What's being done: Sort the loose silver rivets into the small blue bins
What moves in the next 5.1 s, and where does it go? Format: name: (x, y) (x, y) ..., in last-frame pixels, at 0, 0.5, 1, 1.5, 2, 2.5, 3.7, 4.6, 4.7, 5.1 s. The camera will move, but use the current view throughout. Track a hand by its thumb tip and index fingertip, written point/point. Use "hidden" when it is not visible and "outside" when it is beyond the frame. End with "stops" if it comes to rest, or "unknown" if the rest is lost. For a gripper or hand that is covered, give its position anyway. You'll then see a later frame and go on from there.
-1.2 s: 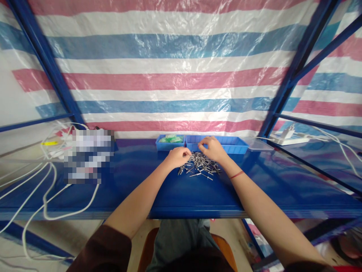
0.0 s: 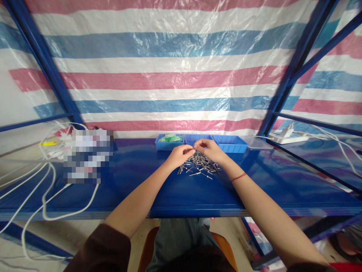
silver rivet: hidden hidden hidden hidden hidden hidden (191, 147) (205, 137) hidden hidden
left hand: (195, 151)/(196, 151) (195, 151)/(194, 151) (191, 147)/(190, 147) (188, 153)/(191, 153) (187, 157)/(191, 157) (188, 157)/(192, 158) (195, 149)/(193, 152) (189, 155)/(191, 156) (190, 159)/(192, 160) (197, 164)/(198, 164)
right hand: (194, 146)/(195, 148) (193, 147)/(193, 148) (195, 145)/(193, 146) (205, 136)/(206, 137) (201, 166)/(199, 167) (202, 162)/(201, 166) (193, 147)/(192, 148) (206, 138)/(205, 137) (203, 146)/(200, 148) (200, 155)/(197, 158)

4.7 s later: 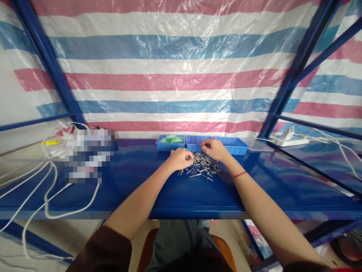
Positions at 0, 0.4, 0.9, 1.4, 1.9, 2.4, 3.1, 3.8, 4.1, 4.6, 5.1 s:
silver rivet: hidden hidden hidden hidden hidden (194, 146) (196, 145) (194, 145) (199, 136) hidden hidden
left hand: (191, 161)/(193, 161) (197, 165)/(198, 165) (202, 167)/(203, 169) (202, 167)/(200, 168) (201, 168)/(202, 169) (193, 148)/(196, 146) (197, 147)/(200, 148) (193, 146)/(192, 146) (192, 145)/(192, 137) (187, 160)/(188, 162) (190, 159)/(188, 162)
right hand: (204, 148)/(200, 149) (201, 156)/(197, 160) (201, 154)/(197, 158) (201, 154)/(197, 158) (201, 155)/(197, 158) (197, 154)/(194, 153) (197, 143)/(196, 146) (198, 147)/(196, 148) (203, 136)/(202, 138) (208, 139)/(205, 137) (203, 142)/(200, 141)

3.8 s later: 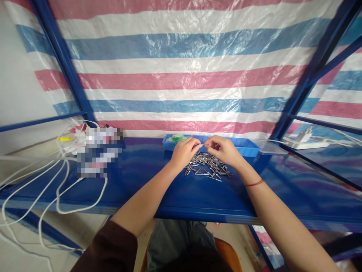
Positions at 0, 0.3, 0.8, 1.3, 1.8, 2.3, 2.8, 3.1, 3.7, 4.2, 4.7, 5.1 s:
silver rivet: (203, 144) (208, 135) hidden hidden hidden hidden hidden hidden hidden hidden hidden hidden
silver rivet: hidden hidden hidden hidden hidden hidden hidden hidden (197, 148) (200, 147) (199, 144) (213, 138)
left hand: (202, 146)/(200, 146) (201, 144)/(200, 137) (194, 160)/(196, 162) (198, 159)/(196, 162) (199, 152)/(198, 155) (200, 150)/(201, 154) (196, 163)/(197, 167) (199, 168)/(199, 170) (200, 152)/(199, 151) (201, 149)/(201, 152) (200, 148)/(197, 147) (195, 149)/(196, 147)
right hand: (207, 147)/(205, 147) (212, 135)/(211, 137) (217, 139)/(214, 137) (212, 142)/(209, 140) (204, 149)/(202, 152) (200, 152)/(199, 153) (200, 152)/(200, 155) (201, 153)/(199, 156) (202, 155)/(200, 154) (201, 145)/(201, 146) (203, 146)/(198, 147) (214, 139)/(213, 143)

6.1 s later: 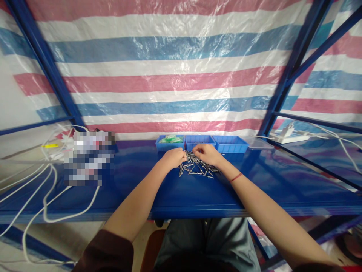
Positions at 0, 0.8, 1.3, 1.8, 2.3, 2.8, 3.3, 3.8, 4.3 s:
silver rivet: hidden (191, 145) (189, 145) (200, 135) hidden hidden hidden hidden hidden
left hand: (185, 158)/(185, 162) (192, 147)/(193, 147) (192, 147)/(190, 147) (190, 149)/(189, 145) (184, 159)/(184, 161) (188, 148)/(188, 151) (195, 150)/(192, 153) (194, 149)/(191, 153) (193, 147)/(192, 152)
right hand: (195, 152)/(192, 155) (192, 145)/(191, 146) (192, 146)/(188, 146) (204, 137)/(200, 137) (200, 142)/(197, 141) (189, 155)/(190, 156) (196, 154)/(195, 155) (197, 152)/(195, 153) (193, 144)/(193, 146)

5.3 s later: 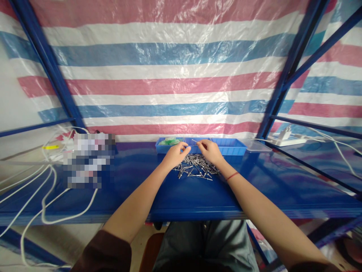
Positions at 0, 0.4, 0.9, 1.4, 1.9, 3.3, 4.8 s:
silver rivet: hidden hidden hidden hidden (189, 146) (205, 140) hidden
left hand: (190, 148)/(189, 147) (187, 158)/(187, 159) (191, 160)/(187, 163) (191, 163)/(191, 166) (188, 147)/(190, 148) (186, 151)/(188, 149) (191, 161)/(195, 160)
right hand: (198, 143)/(196, 146) (202, 140)/(203, 142) (199, 147)/(196, 149) (197, 150)/(194, 151) (191, 151)/(188, 149) (205, 140)/(206, 142) (197, 150)/(193, 150)

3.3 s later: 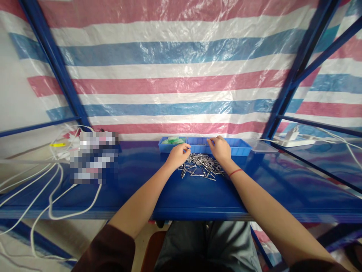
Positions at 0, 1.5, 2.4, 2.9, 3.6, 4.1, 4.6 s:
silver rivet: hidden hidden (192, 145) (194, 147) (202, 138) hidden hidden
left hand: (189, 151)/(190, 148) (193, 161)/(198, 160) (192, 145)/(193, 145) (197, 149)/(196, 151) (191, 146)/(191, 143) (192, 163)/(192, 164) (191, 150)/(193, 154)
right hand: (208, 139)/(209, 141) (200, 149)/(196, 149) (193, 149)/(192, 152) (194, 146)/(193, 147) (205, 140)/(202, 141) (203, 145)/(201, 144) (196, 153)/(194, 157)

